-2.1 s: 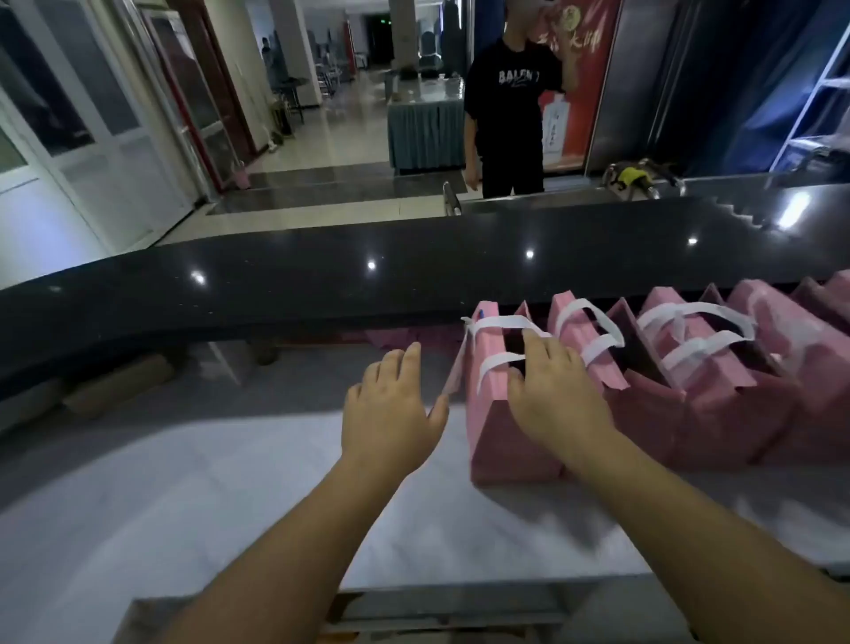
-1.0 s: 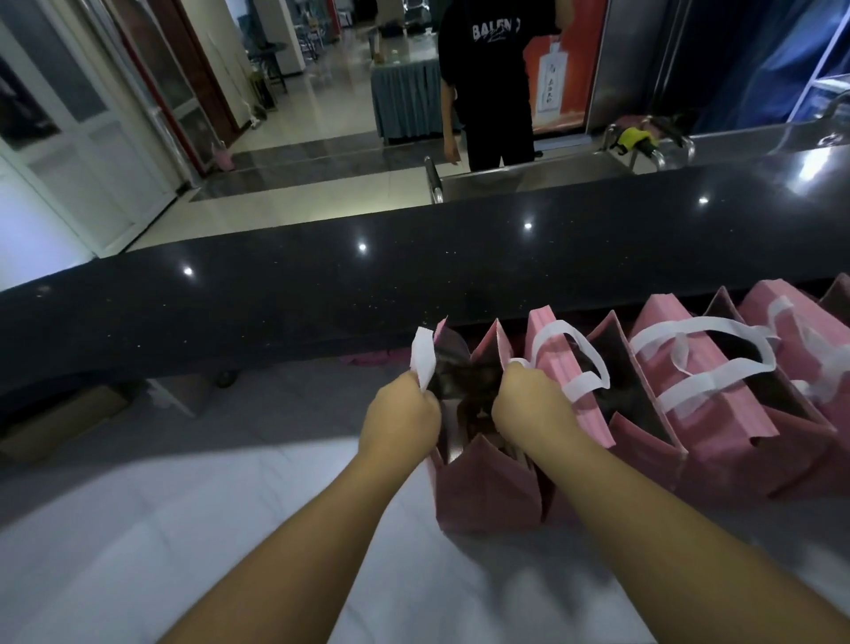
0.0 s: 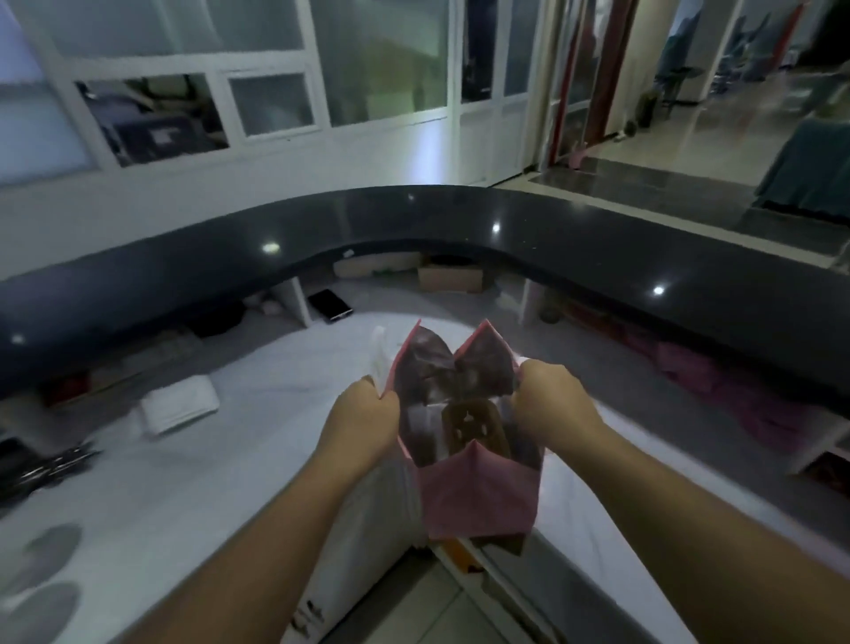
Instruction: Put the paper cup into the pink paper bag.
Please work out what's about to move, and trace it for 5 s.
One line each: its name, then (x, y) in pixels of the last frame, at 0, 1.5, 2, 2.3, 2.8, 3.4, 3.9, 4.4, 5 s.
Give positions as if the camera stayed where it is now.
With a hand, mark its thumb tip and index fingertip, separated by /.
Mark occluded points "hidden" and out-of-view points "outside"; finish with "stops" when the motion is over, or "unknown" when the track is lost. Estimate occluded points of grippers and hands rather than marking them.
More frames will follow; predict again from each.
pink paper bag with white handles: (469, 436) (73, 464) (79, 464) (79, 460) (96, 472) (99, 462) (92, 464) (97, 469) (85, 457)
white paper cup with white lid: hidden outside outside outside outside (113, 427) (143, 450) (102, 437) (102, 437)
left hand: (392, 383)/(395, 399) outside outside outside outside (122, 445)/(117, 412) (135, 479)/(151, 426) (51, 387)/(68, 362) outside
right hand: (510, 395)/(510, 397) (96, 413)/(114, 431) (103, 419)/(112, 440) (100, 415)/(114, 435) (110, 419)/(119, 432) (137, 406)/(153, 420) (134, 409)/(147, 424) (124, 413)/(138, 428) (112, 417)/(125, 428)

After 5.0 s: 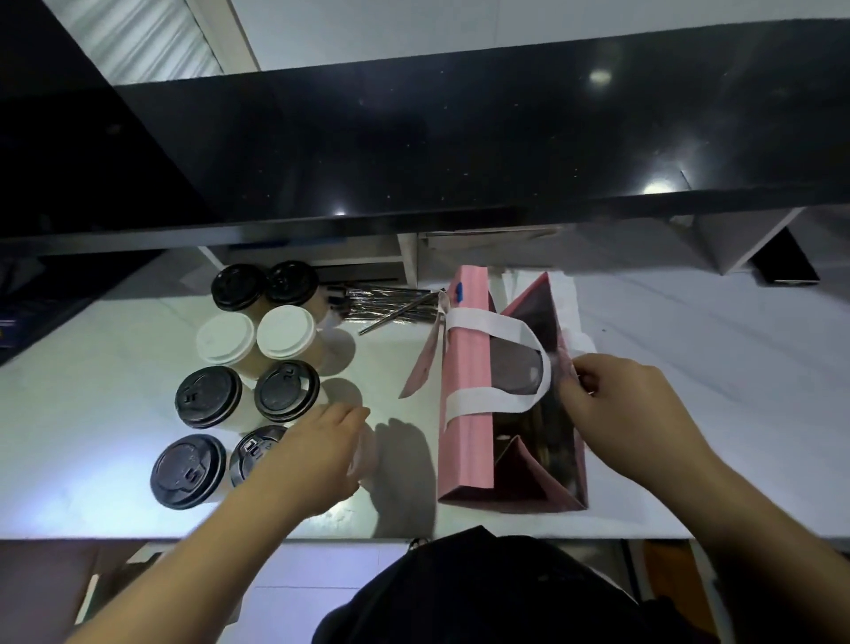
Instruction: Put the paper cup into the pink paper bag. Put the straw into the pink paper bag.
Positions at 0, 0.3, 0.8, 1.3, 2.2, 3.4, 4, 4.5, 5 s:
pink paper bag with white handles: (509, 396) (509, 395) (522, 426) (527, 403) (514, 398) (527, 386) stops
white paper cup with white lid: (351, 451) (351, 428) (550, 300) (547, 416) (528, 456) (529, 435) stops
left hand: (361, 472)/(368, 401) (356, 457)/(361, 399) (559, 368)/(585, 207) (545, 445)/(557, 388) (512, 441)/(568, 416) (388, 315)/(395, 308) (388, 314)/(398, 310) (389, 318)/(398, 317) (404, 322)/(413, 324)
right hand: (559, 369)/(585, 411) (560, 368)/(586, 411) (562, 365)/(578, 410) (602, 375)/(628, 415) (606, 375)/(613, 409) (603, 362)/(618, 397) (600, 358)/(616, 396) stops

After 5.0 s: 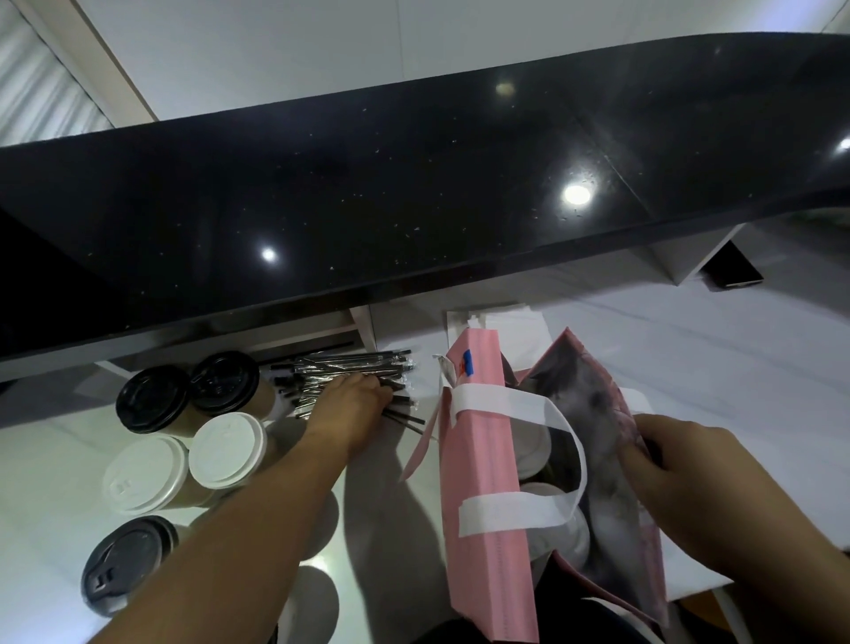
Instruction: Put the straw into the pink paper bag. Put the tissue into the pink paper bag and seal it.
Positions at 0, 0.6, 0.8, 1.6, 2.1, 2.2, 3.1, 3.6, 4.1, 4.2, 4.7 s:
pink paper bag with white handles: (545, 481) (539, 476) (540, 474) (573, 500) (560, 498) (559, 501) (558, 509) (528, 511) (534, 518) (537, 506) (546, 478)
wrapped black straw: hidden (388, 387) (392, 359) (600, 418) (577, 427) (582, 429) hidden hidden hidden hidden hidden
left hand: (371, 398)/(382, 396) (353, 405)/(367, 398) (354, 388)/(364, 381) (601, 412)/(603, 426) (581, 472)/(592, 481) (580, 466)/(584, 474) (605, 635)/(510, 520) (427, 493)/(426, 513) (413, 417)/(433, 429) (419, 417)/(438, 430) (428, 411)/(435, 420)
right hand: (620, 435)/(651, 486) (615, 432)/(653, 479) (613, 428)/(641, 480) (644, 424)/(677, 482) (644, 426)/(664, 471) (647, 427)/(672, 475) (561, 387)/(536, 334) (602, 377)/(590, 372) (638, 498)/(639, 524) (655, 471)/(654, 505) (532, 351)/(519, 350)

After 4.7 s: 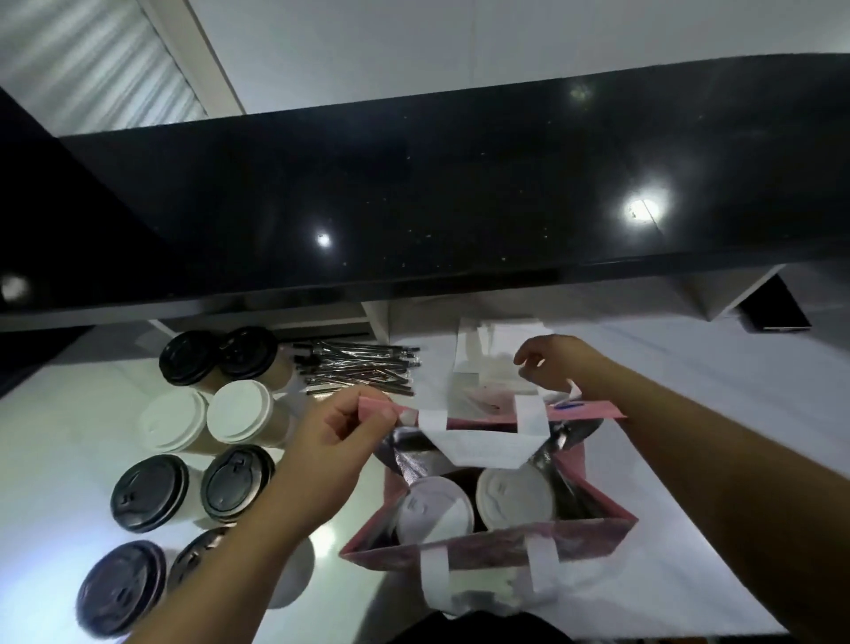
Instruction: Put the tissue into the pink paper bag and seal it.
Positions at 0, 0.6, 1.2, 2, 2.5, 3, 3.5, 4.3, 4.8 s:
pink paper bag with white handles: (489, 485) (487, 463) (488, 462) (474, 479) (472, 490) (477, 498) (480, 509) (483, 511) (485, 501)
white tissue: (511, 352) (513, 353) (533, 342) (477, 515) (452, 485) (455, 535) (480, 528) hidden hidden
left hand: (391, 405)/(400, 415) (385, 395)/(398, 401) (386, 387)/(398, 391) (386, 368)/(403, 380) (391, 381)/(406, 386) (390, 390)/(406, 396) (382, 423)/(387, 395) (391, 505)/(367, 465) (386, 479)/(392, 470)
right hand: (529, 366)/(518, 363) (492, 359)/(506, 353) (542, 329)/(536, 340) (478, 459)/(462, 439) (486, 476)/(466, 461) (462, 538)/(463, 506) (602, 537)/(602, 512) (573, 483)/(559, 460) (582, 486)/(568, 454)

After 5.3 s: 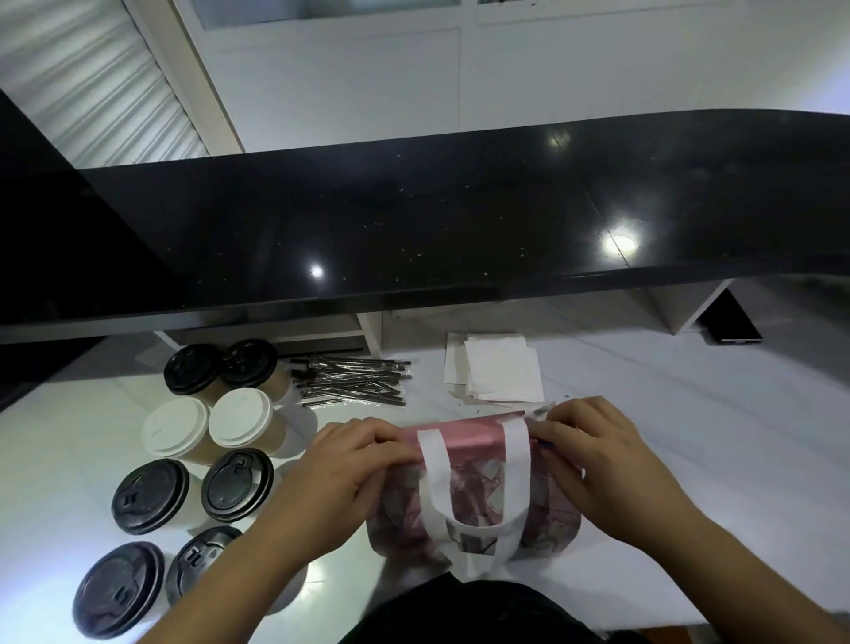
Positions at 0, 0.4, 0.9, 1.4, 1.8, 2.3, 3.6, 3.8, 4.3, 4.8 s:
pink paper bag with white handles: (474, 487) (476, 490) (476, 491) (475, 493) (472, 493) (499, 426) (266, 173) (262, 175) (232, 165) (241, 174)
left hand: (382, 465)/(420, 449) (443, 474)/(428, 472) (426, 463)/(419, 468) (380, 441)/(400, 426) (385, 432)/(395, 422) (341, 356)/(342, 332) (172, 188)/(188, 179) (171, 195)/(192, 189) (168, 211)/(163, 189) (354, 314)/(350, 265)
right hand: (546, 451)/(531, 431) (535, 463)/(509, 445) (549, 468)/(546, 455) (562, 464)/(555, 452) (543, 477)/(527, 457) (518, 327)/(541, 359) (200, 60)/(214, 48) (197, 70)/(210, 56) (173, 94)/(231, 80) (379, 296)/(425, 256)

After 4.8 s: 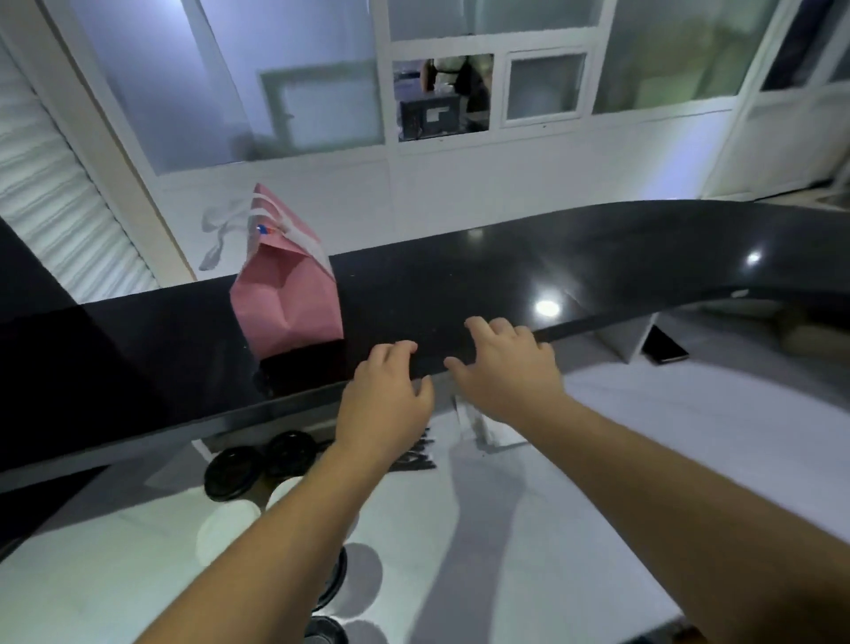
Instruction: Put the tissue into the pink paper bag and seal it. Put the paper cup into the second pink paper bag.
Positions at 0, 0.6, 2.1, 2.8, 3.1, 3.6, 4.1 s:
pink paper bag with white handles: hidden hidden hidden hidden outside outside (665, 624)
left hand: (428, 372)/(412, 337) outside unknown
right hand: (448, 354)/(469, 321) outside unknown

